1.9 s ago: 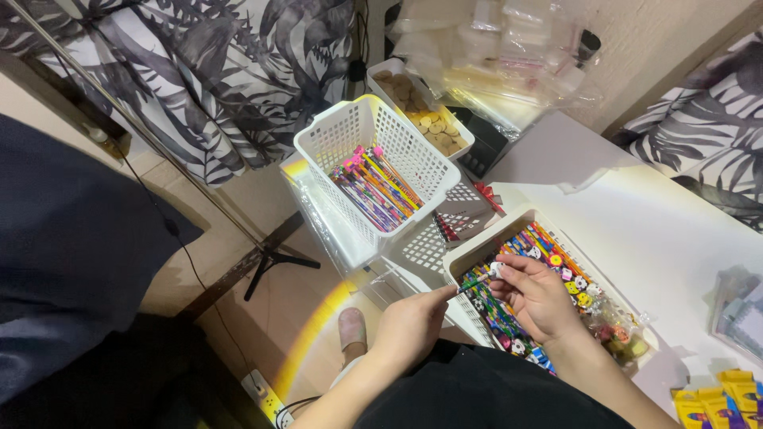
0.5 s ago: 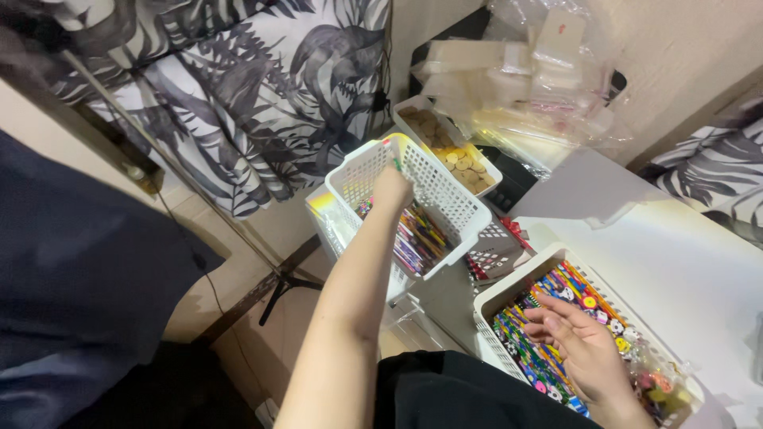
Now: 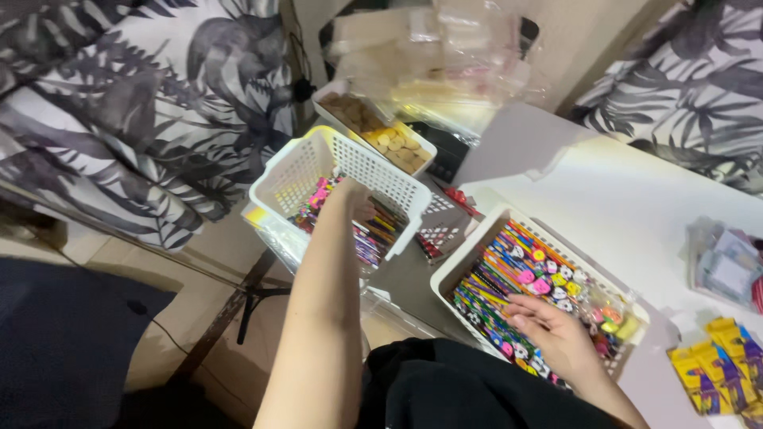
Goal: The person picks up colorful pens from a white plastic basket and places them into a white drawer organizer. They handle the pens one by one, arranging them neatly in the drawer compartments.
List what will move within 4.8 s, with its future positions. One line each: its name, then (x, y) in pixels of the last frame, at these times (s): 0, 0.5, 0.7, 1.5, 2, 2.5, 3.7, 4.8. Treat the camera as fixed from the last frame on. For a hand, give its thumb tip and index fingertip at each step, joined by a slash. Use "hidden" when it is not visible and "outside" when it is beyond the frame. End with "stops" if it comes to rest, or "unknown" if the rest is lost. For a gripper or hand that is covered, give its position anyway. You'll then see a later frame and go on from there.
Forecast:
blue eraser topper: hidden hidden hidden hidden hidden (536, 302) (514, 294) (507, 294)
yellow pencil: hidden hidden hidden hidden hidden (484, 319) (480, 335) hidden
left hand: (373, 188)/(371, 206) (416, 203)/(418, 191) (481, 306)/(479, 303) (521, 307)/(510, 306) (504, 286)/(499, 287) (466, 333)/(470, 335) (462, 352)/(461, 346) (460, 352)/(456, 351)
right hand: (517, 321)/(509, 298) (492, 335)/(492, 313) (498, 348)/(483, 332) (527, 361)/(517, 351) (537, 356)/(541, 366) (533, 320)/(526, 293) (519, 281)/(523, 286) (511, 296)/(504, 281)

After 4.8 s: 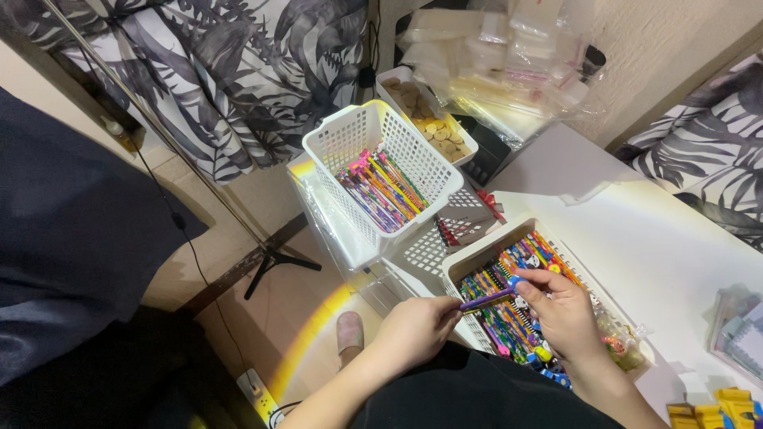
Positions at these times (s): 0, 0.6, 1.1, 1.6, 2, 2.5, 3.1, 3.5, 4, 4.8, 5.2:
purple pencil: (475, 304) (469, 301) (449, 291) (462, 148) (395, 174) hidden hidden hidden hidden hidden hidden
blue eraser topper: (516, 284) (510, 284) (486, 270) (534, 109) (385, 141) (375, 154) stops
yellow pencil: hidden hidden hidden (385, 259) (321, 236) (342, 230) (440, 260) (465, 276) (469, 277) (467, 250) (443, 248)
white eraser topper: hidden hidden hidden hidden hidden hidden (478, 236) (494, 253) (503, 256) (488, 237) (480, 228)
left hand: (458, 315)/(455, 316) (454, 314)/(447, 312) (434, 304)/(430, 310) (372, 277)/(376, 278) (311, 257)/(319, 251) (332, 251)/(337, 244) (420, 278)/(424, 269) (443, 296)/(446, 288) (445, 298)/(451, 291) (448, 267)/(449, 266) (419, 263)/(426, 263)
right hand: (520, 285)/(517, 272) (512, 286)/(510, 272) (482, 274)/(481, 259) (510, 112)/(540, 96) (376, 146)/(376, 134) (384, 145)/(386, 145) (481, 242)/(481, 231) (503, 255)/(497, 244) (505, 265)/(507, 250) (475, 264)/(484, 251) (489, 235)/(489, 225)

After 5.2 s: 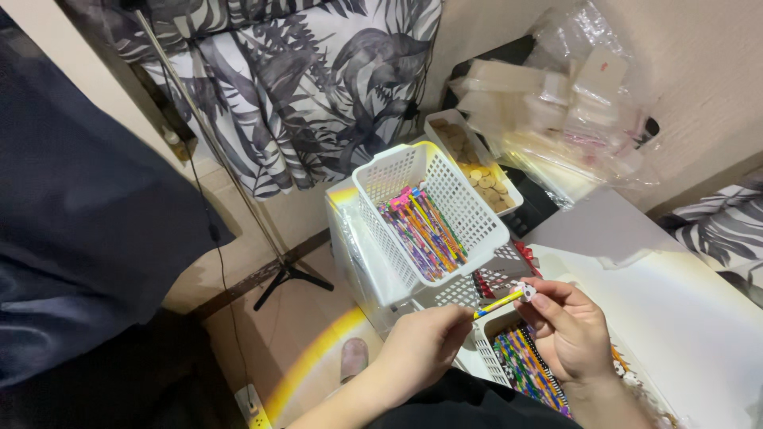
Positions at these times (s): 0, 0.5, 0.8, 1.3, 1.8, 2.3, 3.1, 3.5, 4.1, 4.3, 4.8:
yellow pencil: (489, 309) (474, 306) (475, 311) (475, 313) (461, 222) hidden hidden hidden hidden hidden hidden
white eraser topper: (527, 291) (512, 289) (514, 293) (507, 295) (508, 182) (447, 195) (385, 208) stops
left hand: (467, 325)/(473, 325) (449, 326)/(447, 326) (450, 330)/(451, 329) (460, 330)/(460, 329) (414, 305)/(406, 271) (402, 305)/(403, 285) (509, 395)/(514, 373) (541, 395)/(541, 393) (543, 395)/(538, 396) (548, 397)/(543, 397) (541, 394)/(536, 396)
right hand: (535, 299)/(536, 289) (519, 295)/(520, 280) (520, 300)/(521, 285) (512, 300)/(511, 283) (473, 204)/(483, 193) (405, 228)/(412, 229) (555, 414)/(545, 385) outside/(556, 419) outside/(560, 420) outside/(568, 416) outside/(571, 406)

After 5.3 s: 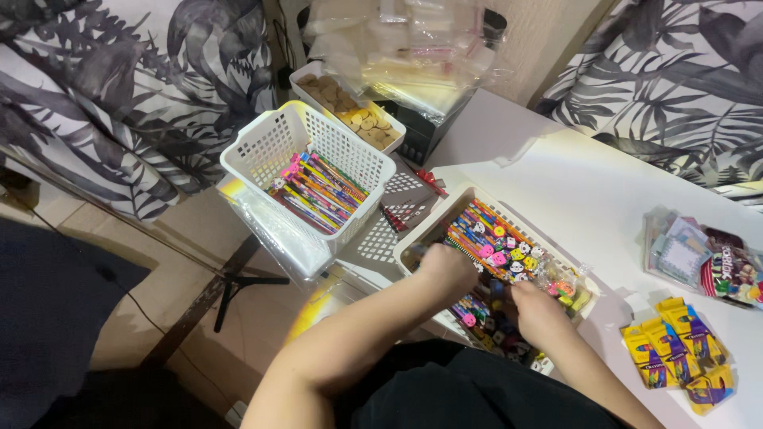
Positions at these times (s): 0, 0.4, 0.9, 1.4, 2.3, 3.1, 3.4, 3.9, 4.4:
green pencil: hidden (443, 273) (419, 270) (427, 272) (412, 266) (334, 170) (307, 193) hidden hidden
yellow eraser topper: hidden hidden (478, 251) (456, 238) (440, 241) (345, 101) (289, 157) (296, 169) (296, 169)
multicolored patterned pencil: hidden (441, 261) (414, 265) (420, 267) (404, 265) (277, 259) (248, 260) (258, 252) (339, 256)
blue pencil: hidden (427, 272) (403, 271) (410, 272) (393, 270) (275, 273) (245, 275) (255, 264) (329, 266)
left hand: (461, 277)/(458, 283) (436, 289)/(441, 292) (415, 284)/(420, 288) (419, 287)/(423, 285) (399, 279)/(404, 276) (283, 268)/(297, 261) (261, 282)/(276, 267) (270, 271)/(278, 253) (340, 273)/(342, 266)
right hand: (520, 308)/(511, 301) (500, 314)/(503, 310) (482, 261)/(477, 244) (463, 241)/(459, 235) (433, 248)/(437, 243) (334, 122)/(334, 90) (283, 164)/(271, 152) (290, 176)/(269, 150) (444, 251)/(437, 247)

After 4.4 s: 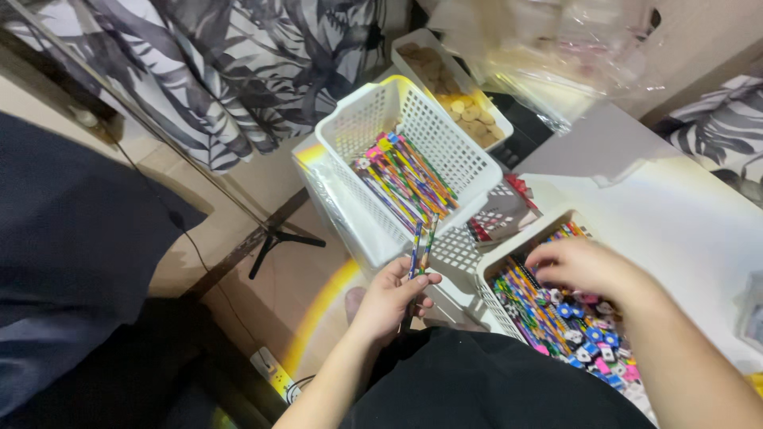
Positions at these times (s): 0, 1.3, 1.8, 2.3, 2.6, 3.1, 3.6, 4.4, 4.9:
multicolored patterned pencil: (426, 256) (474, 276) (466, 273) (459, 266) (445, 260) (437, 130) hidden hidden hidden
green eraser topper: hidden (512, 237) (492, 234) (484, 230) (464, 225) (486, 67) (446, 101) (407, 134) (407, 134)
blue pencil: (414, 265) (461, 281) (453, 280) (448, 277) (434, 271) (347, 224) (298, 238) (408, 232) (479, 286)
left hand: (426, 276)/(425, 266) (462, 300)/(463, 285) (452, 297)/(455, 285) (443, 292)/(447, 276) (435, 283)/(441, 271) (355, 239)/(357, 220) (304, 236)/(307, 221) (414, 246)/(422, 233) (473, 300)/(484, 283)
right hand: (540, 275)/(529, 266) (517, 244)/(504, 210) (501, 240)/(495, 225) (489, 238)/(483, 221) (471, 234)/(463, 216) (476, 84)/(503, 62) (417, 132)/(401, 129) (564, 276)/(553, 269) (567, 309)/(555, 300)

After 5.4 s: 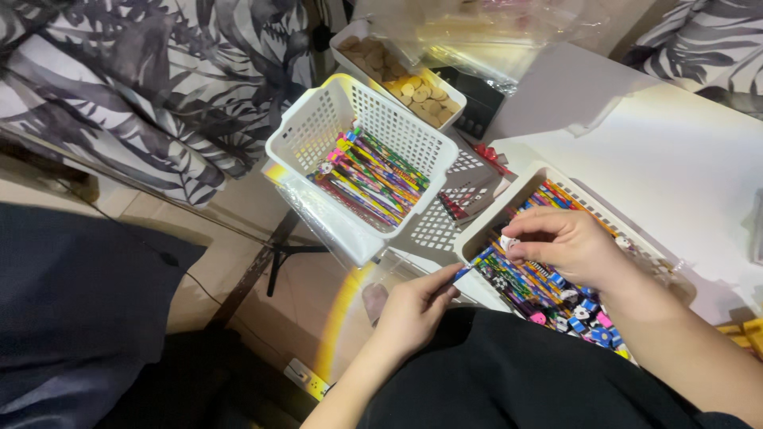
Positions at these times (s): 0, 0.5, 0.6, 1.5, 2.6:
blue pencil: (461, 272) (453, 265) (451, 265) (385, 218) hidden
white eraser topper: (509, 243) (485, 243) (483, 244) (403, 170) hidden
left hand: (453, 290)/(465, 268) (430, 289)/(445, 263) (427, 290)/(443, 263) (389, 257)/(379, 219) (321, 372)/(319, 376)
right hand: (511, 255)/(506, 234) (494, 245)/(487, 233) (490, 245)/(484, 232) (398, 193)/(391, 148) (325, 156)/(319, 137)

